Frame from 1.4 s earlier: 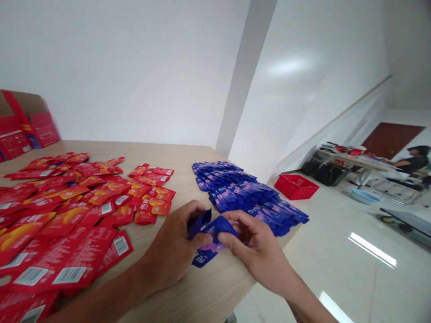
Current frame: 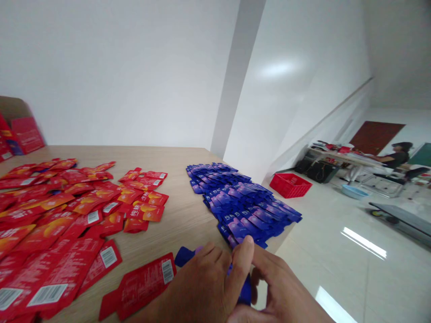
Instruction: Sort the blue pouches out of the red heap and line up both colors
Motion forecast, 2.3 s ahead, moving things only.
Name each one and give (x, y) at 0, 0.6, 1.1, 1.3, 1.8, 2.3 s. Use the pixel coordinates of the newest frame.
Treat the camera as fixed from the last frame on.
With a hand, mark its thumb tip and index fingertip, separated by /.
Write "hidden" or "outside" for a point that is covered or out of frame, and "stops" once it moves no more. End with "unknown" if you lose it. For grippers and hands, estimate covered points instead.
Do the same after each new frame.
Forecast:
blue pouch: (226, 274) (235, 199) (228, 194) (225, 197) hidden hidden
red pouch: (143, 285) (143, 285) (143, 285) (143, 285) (143, 285) (136, 290)
left hand: (234, 278)/(252, 239) (202, 253)/(230, 226) (190, 269)/(218, 249) (200, 283)/(215, 263) outside/(41, 295) unknown
right hand: (226, 313)/(225, 268) (242, 210)/(249, 205) (225, 193)/(233, 191) (224, 195)/(233, 193) (178, 245)/(180, 233) (148, 297)/(138, 272)

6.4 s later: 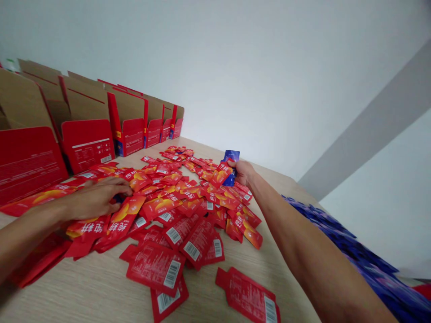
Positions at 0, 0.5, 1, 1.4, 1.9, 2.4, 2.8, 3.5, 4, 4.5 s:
blue pouch: (231, 162) (238, 164) (240, 161) (232, 166) (223, 181) (261, 258) (248, 265) (356, 270) outside outside
blue pouch: hidden hidden hidden (142, 177) (174, 204) (174, 200) (222, 251) (224, 274) (246, 286) (285, 318)
blue pouch: (229, 180) (236, 181) (236, 178) (224, 187) (213, 189) stops
red pouch: (221, 174) (227, 176) (228, 174) (215, 185) (201, 215) stops
right hand: (226, 157)/(223, 161) (229, 164)/(234, 164) (232, 162)/(235, 162) (224, 165)/(226, 168) (222, 169)/(221, 181) (254, 250)/(260, 253) (237, 243)/(252, 238) (376, 273)/(357, 258) outside outside

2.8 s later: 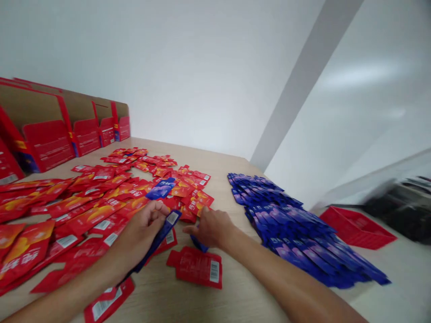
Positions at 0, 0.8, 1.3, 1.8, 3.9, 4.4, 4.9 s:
blue pouch: (199, 241) (265, 214) (316, 237) (296, 252) hidden hidden hidden
blue pouch: (158, 238) (169, 257) (186, 259) (213, 268) (353, 259) (321, 253) (321, 253)
blue pouch: (161, 188) (161, 188) (161, 188) (161, 188) (161, 188) (169, 185) (181, 166)
left hand: (176, 212)/(167, 217) (186, 233)/(177, 238) (205, 236)/(194, 242) (229, 246)/(214, 251) (177, 178)/(170, 173) (176, 195)/(170, 181) (197, 171)/(181, 155)
right hand: (186, 226)/(203, 217) (274, 210)/(267, 204) (326, 233)/(317, 232) (291, 257)/(291, 260) (355, 258)/(371, 260) (341, 263)/(353, 259) (314, 261)/(321, 248)

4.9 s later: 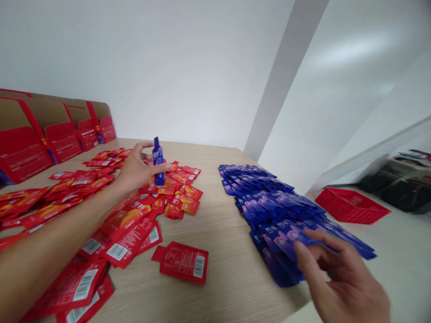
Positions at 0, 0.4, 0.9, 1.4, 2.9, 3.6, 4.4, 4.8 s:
blue pouch: (158, 163) (247, 218) (341, 238) (303, 232) hidden hidden hidden hidden
blue pouch: hidden hidden hidden hidden (134, 200) (135, 202) (190, 220) (249, 244)
left hand: (173, 167)/(158, 151) (268, 213)/(237, 199) (171, 185)/(161, 171) (137, 228)/(143, 196) unknown
right hand: (291, 246)/(300, 231) (242, 241)/(238, 226) (347, 228)/(347, 233) (318, 227)/(315, 226) (194, 255)/(192, 260) (193, 257)/(192, 266) (207, 247)/(210, 226) (250, 266)/(244, 244)

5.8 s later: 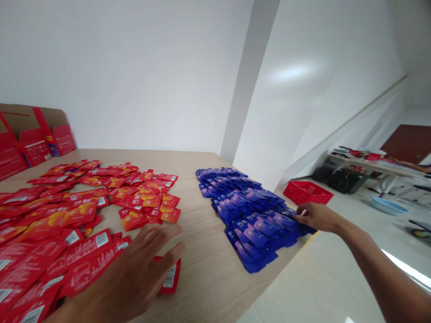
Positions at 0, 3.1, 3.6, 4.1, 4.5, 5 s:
red pouch: (164, 179) (168, 181) (187, 182) stops
red pouch: (156, 185) (160, 177) (169, 178) (170, 184) (173, 189) (173, 189)
right hand: (293, 211)/(300, 213) (161, 180)/(165, 176) (166, 182)/(171, 178) (167, 190)/(171, 185) (164, 214)/(165, 206) unknown

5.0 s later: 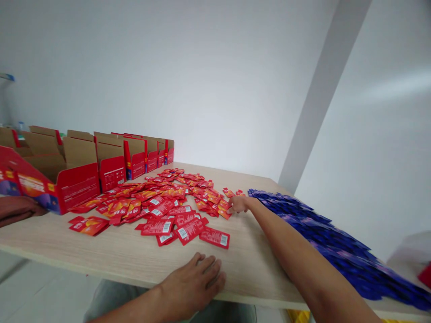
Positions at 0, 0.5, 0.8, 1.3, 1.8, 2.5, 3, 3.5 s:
red pouch: (240, 194) (240, 194) (240, 194) (240, 194) (240, 194) (240, 191) (237, 189) (231, 189)
red pouch: hidden hidden (216, 190) (218, 189) (231, 193) (230, 192) (230, 192) (222, 190)
left hand: (213, 292)/(223, 277) (217, 244)/(218, 240) (209, 187)/(212, 189) (214, 191)/(218, 188) unknown

